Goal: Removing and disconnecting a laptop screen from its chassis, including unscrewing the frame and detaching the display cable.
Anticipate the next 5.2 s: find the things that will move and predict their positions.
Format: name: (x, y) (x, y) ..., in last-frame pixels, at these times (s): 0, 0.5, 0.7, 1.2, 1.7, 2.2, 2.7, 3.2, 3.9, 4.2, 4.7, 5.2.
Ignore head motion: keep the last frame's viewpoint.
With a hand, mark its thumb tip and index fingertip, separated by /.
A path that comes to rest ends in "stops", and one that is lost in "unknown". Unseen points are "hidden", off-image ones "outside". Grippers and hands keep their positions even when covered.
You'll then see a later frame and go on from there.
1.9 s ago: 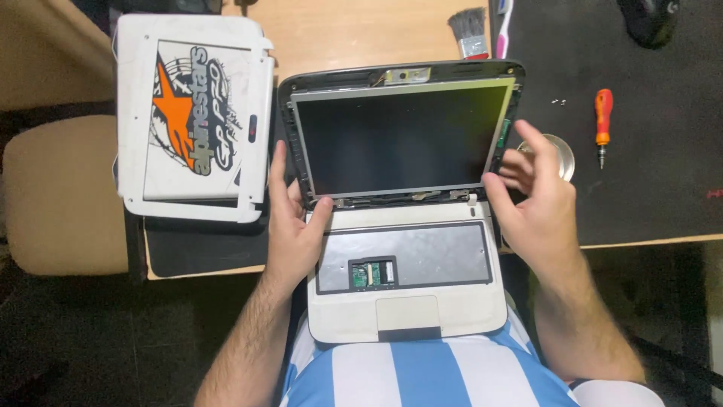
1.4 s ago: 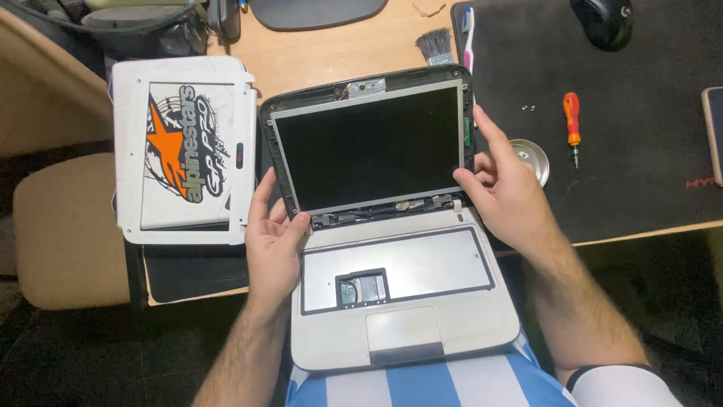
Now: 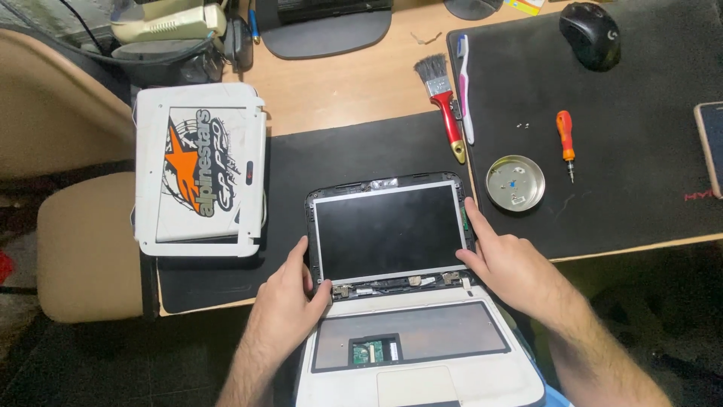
orange-handled screwdriver: (566, 142) (566, 142) (566, 142) (566, 142) (566, 142) (590, 125) (578, 115) (579, 114) (577, 125) (511, 171) (493, 180) (490, 181)
tiny silver screw: hidden hidden hidden hidden hidden hidden hidden (520, 127) (518, 142) (464, 183) (458, 188) hidden
left hand: (327, 283)/(304, 239) (329, 283)/(340, 208) (324, 284)/(341, 208) (325, 284)/(346, 208) (415, 276)/(406, 207) (445, 240)/(449, 193) (451, 244)/(458, 200) (446, 239)/(457, 199) (447, 238)/(456, 199) (447, 238)/(452, 205) (449, 234)/(450, 202) (450, 234)/(451, 197)
right hand: (459, 255)/(467, 202) (435, 275)/(405, 212) (436, 273)/(406, 213) (435, 269)/(401, 215) (545, 154)/(549, 139) (589, 120)/(591, 126) (571, 119)/(603, 99) (574, 118)/(606, 100) (567, 130)/(600, 110) (497, 175)/(537, 146) (480, 179)/(504, 160) (479, 180)/(501, 162)

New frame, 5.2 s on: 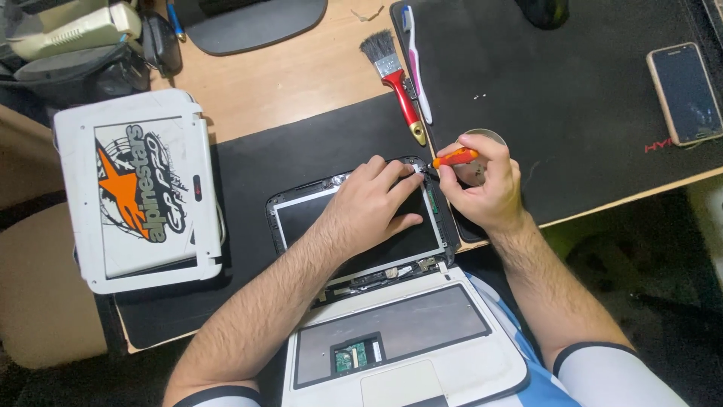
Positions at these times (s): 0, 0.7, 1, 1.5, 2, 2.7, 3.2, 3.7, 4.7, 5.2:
orange-handled screwdriver: (451, 159) (449, 161) (452, 161) (452, 161) (449, 162) (424, 157) (418, 156) (424, 159) (420, 154) (444, 137)
right hand: (441, 159)/(460, 137) (440, 158)/(458, 138) (440, 158)/(460, 138) (440, 160)/(459, 141) (440, 160)/(457, 139) (423, 157)/(420, 132) (419, 155)/(418, 135) (424, 158)/(432, 145) (421, 155)/(425, 136) (439, 143)/(456, 114)

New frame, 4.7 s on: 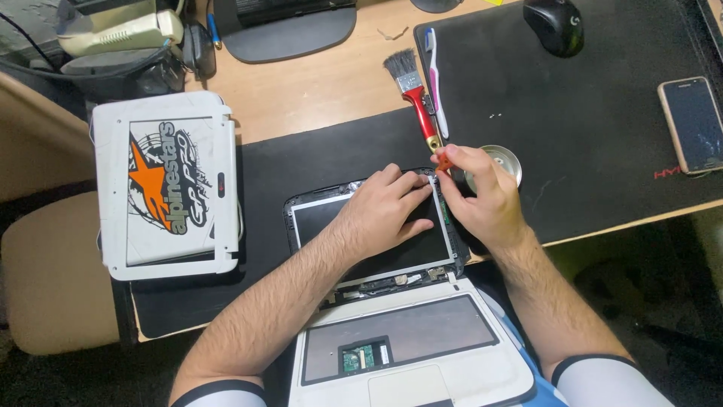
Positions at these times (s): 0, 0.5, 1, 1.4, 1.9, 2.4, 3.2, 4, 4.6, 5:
orange-handled screwdriver: (444, 162) (465, 149) (545, 80) (538, 82) (551, 84) (550, 85) (551, 87) (466, 162) (463, 168) (465, 170)
left hand: (432, 225)/(427, 191) (436, 229)/(432, 189) (437, 233)/(434, 180) (436, 231)/(433, 182) (430, 227)/(432, 186) (427, 222)/(429, 189) (426, 220)/(429, 190) (421, 196)/(420, 180) stops
right hand: (438, 167)/(444, 149) (456, 157)/(475, 129) (533, 87)/(578, 52) (526, 89)/(562, 54) (537, 88)/(587, 56) (536, 92)/(583, 58) (544, 90)/(594, 60) (453, 168)/(506, 132) (445, 176)/(497, 142) (450, 177)/(502, 148)

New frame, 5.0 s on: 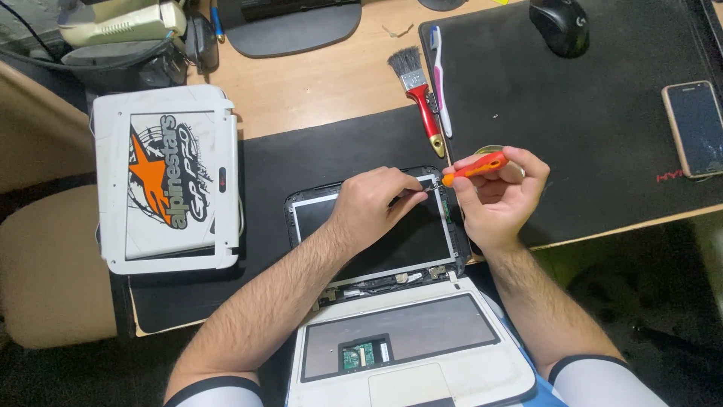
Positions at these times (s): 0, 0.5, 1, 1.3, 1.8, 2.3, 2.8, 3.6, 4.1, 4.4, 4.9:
orange-handled screwdriver: (468, 171) (467, 173) (469, 175) (477, 168) (603, 149) (387, 215) (293, 261) (288, 272) (287, 291) (285, 292) (287, 285)
tiny silver screw: hidden hidden hidden (426, 184) (529, 163) (360, 254) hidden hidden hidden hidden hidden
left hand: (422, 193)/(419, 188) (420, 193)/(420, 187) (421, 197)/(421, 182) (372, 194)/(381, 170) (291, 291)/(295, 282) (298, 298)/(295, 289) (290, 294)/(300, 292) (296, 296)/(303, 291) (298, 293)/(297, 291) (300, 295)/(295, 293) (286, 291)/(296, 291)
right hand: (452, 177)/(506, 149) (450, 180)/(507, 153) (448, 183)/(510, 159) (465, 173)/(525, 151) (588, 156)/(663, 140) (384, 227)/(409, 187) (300, 273)/(282, 244) (293, 278)/(272, 266) (294, 301)/(273, 302) (290, 305)/(269, 303) (290, 286)/(280, 278)

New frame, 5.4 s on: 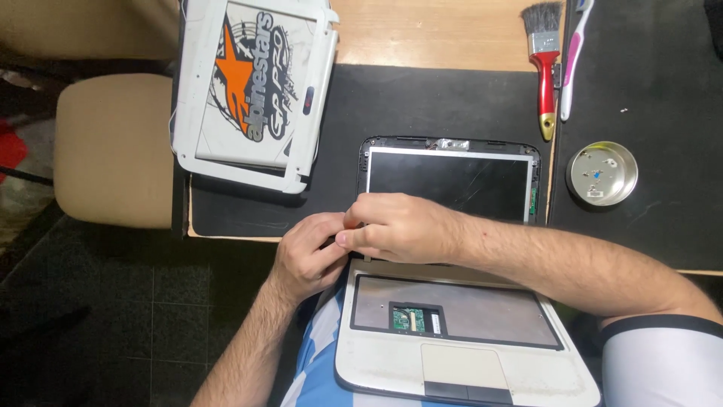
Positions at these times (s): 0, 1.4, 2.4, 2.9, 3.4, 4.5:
orange-handled screwdriver: (343, 239) (346, 239) (347, 233) (348, 234) (351, 238) (713, 82)
left hand: (352, 239)/(355, 242) (357, 242)/(354, 243) (353, 238)/(357, 243) (353, 238)/(357, 241) (358, 240)/(357, 242) (368, 226)/(369, 232)
right hand: (345, 247)/(339, 238) (355, 249)/(346, 246) (349, 246)/(335, 241) (354, 248)/(342, 243) (350, 252)/(343, 248) (683, 83)/outside

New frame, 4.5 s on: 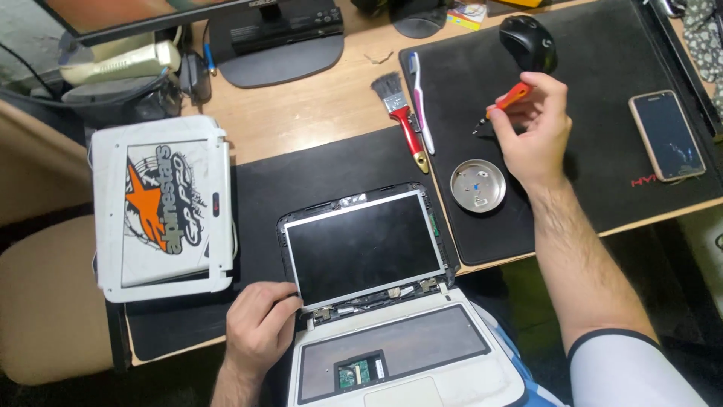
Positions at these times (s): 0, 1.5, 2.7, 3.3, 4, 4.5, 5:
orange-handled screwdriver: (505, 102) (507, 100) (427, 163) (430, 167) (429, 171) (472, 209) (477, 244)
tiny silver screw: hidden (468, 131) hidden hidden hidden (435, 226) (447, 263)
left hand: (293, 297)/(297, 301) (396, 209)/(398, 210) (396, 197)/(398, 193) (398, 200)/(391, 196) (403, 203)/(393, 196) (413, 240)/(411, 226) (428, 273)/(435, 267)
right hand: (491, 107)/(523, 78) (494, 106)/(529, 73) (413, 180)/(441, 134) (415, 182)/(447, 137) (415, 186)/(450, 143) (456, 218)/(500, 187) (464, 252)/(495, 223)

